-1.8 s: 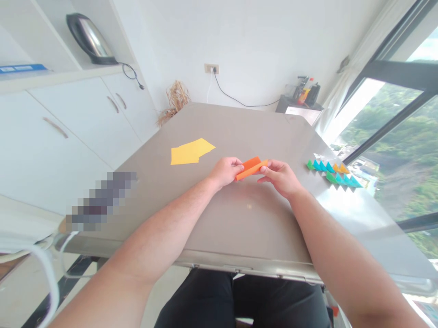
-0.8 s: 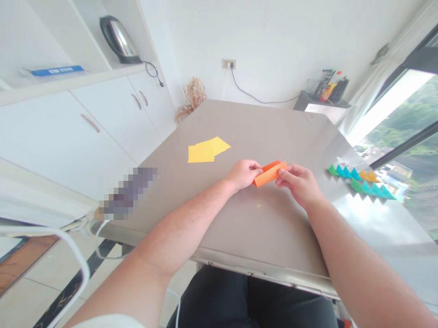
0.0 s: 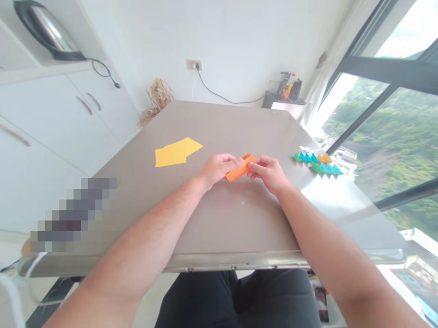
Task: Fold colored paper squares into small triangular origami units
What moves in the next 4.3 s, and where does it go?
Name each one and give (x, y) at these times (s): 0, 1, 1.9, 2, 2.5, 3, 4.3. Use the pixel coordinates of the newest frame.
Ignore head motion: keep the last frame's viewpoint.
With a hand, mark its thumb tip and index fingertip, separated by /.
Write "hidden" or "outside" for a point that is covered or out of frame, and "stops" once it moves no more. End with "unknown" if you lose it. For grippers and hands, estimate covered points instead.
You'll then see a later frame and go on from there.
orange paper square: (240, 169) (244, 167) (244, 169) (244, 169) (244, 169) (244, 169) (239, 178)

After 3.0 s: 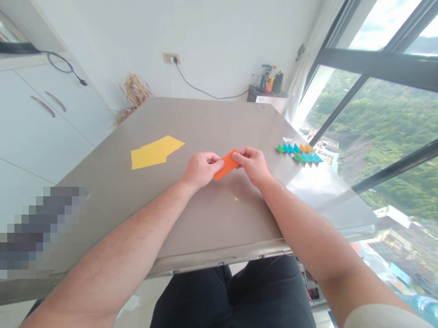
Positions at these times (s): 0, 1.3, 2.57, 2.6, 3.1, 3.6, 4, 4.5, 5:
orange paper square: (227, 164) (222, 174) (218, 167) (218, 166) (220, 165) (213, 161) (220, 163) (220, 162) (214, 157)
left hand: (225, 162)/(223, 167) (227, 163)/(223, 169) (219, 158)/(215, 163) (219, 158)/(216, 163) (219, 156)/(215, 161) (212, 153)/(210, 156) (218, 155)/(214, 159) (216, 153)/(214, 157) (211, 149)/(209, 153)
right hand: (232, 155)/(235, 160) (227, 162)/(232, 165) (225, 157)/(231, 165) (224, 158)/(230, 164) (222, 160)/(231, 167) (230, 151)/(230, 160) (221, 162)/(230, 169) (217, 164)/(225, 170) (217, 167)/(222, 174)

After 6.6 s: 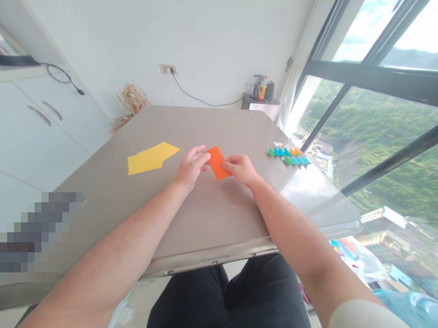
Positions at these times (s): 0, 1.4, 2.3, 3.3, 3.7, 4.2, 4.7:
orange paper square: (218, 162) (219, 171) (221, 176) (216, 177) (214, 175) stops
left hand: (209, 154)/(207, 148) (204, 164)/(205, 167) (214, 169)/(216, 173) (214, 172)/(215, 175) (215, 168)/(215, 173) stops
right hand: (224, 165)/(226, 170) (227, 165)/(229, 169) (222, 170)/(223, 173) (222, 168)/(223, 172) (221, 167)/(221, 169) (220, 167)/(215, 165) (220, 169)/(213, 165)

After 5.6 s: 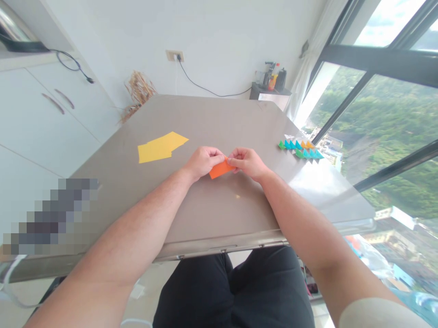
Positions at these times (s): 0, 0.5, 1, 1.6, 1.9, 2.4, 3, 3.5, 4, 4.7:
orange paper square: (221, 169) (221, 168) (221, 168) (221, 168) (223, 169) (224, 166) (223, 166) (220, 167) (216, 160) (218, 166)
left hand: (227, 158)/(225, 162) (227, 158)/(225, 162) (226, 158)/(224, 161) (225, 159)/(223, 163) (226, 161)/(224, 164) (225, 159)/(223, 162) (223, 158)/(221, 162) (219, 159)/(219, 162) (217, 153)/(216, 156) (221, 158)/(218, 162)

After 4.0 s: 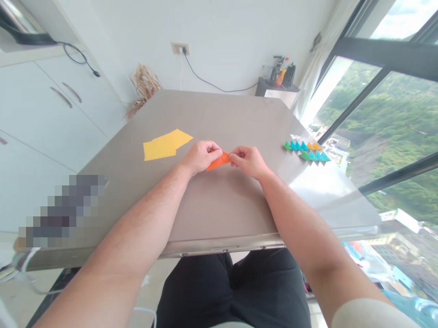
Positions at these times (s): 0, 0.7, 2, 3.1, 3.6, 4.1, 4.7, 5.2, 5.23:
orange paper square: (220, 160) (222, 166) (223, 163) (225, 150) (221, 150) (223, 148) stops
left hand: (222, 153)/(220, 156) (226, 158)/(223, 162) (224, 154)/(221, 158) (220, 151)/(218, 152) (221, 151)/(217, 153) (228, 153)/(226, 153) (231, 150)/(228, 150) (234, 151)/(233, 152) (234, 151)/(233, 152)
right hand: (231, 157)/(231, 160) (231, 159)/(232, 163) (231, 154)/(234, 160) (231, 157)/(230, 146) (230, 162)/(225, 158) (228, 155)/(231, 155) (231, 150)/(236, 150) (231, 148)/(235, 138) (231, 148)/(235, 138)

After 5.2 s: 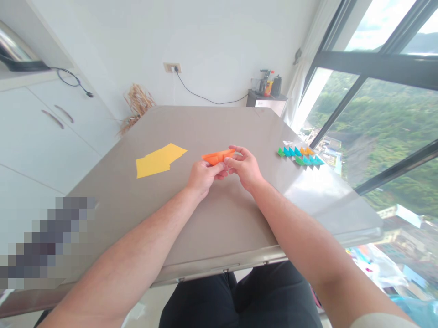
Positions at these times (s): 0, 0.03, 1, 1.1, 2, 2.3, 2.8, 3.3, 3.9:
left hand: (228, 162)/(227, 164) (229, 162)/(227, 163) (227, 162)/(226, 164) (227, 162)/(226, 164) (223, 165)/(224, 165) (221, 165)/(220, 165) (220, 169)/(221, 169) (220, 166)/(219, 168) (222, 163)/(222, 166)
right hand: (225, 160)/(229, 149) (225, 160)/(229, 149) (222, 159)/(228, 163) (222, 159)/(228, 163) (226, 153)/(230, 163) (226, 158)/(231, 164) (224, 162)/(230, 163) stops

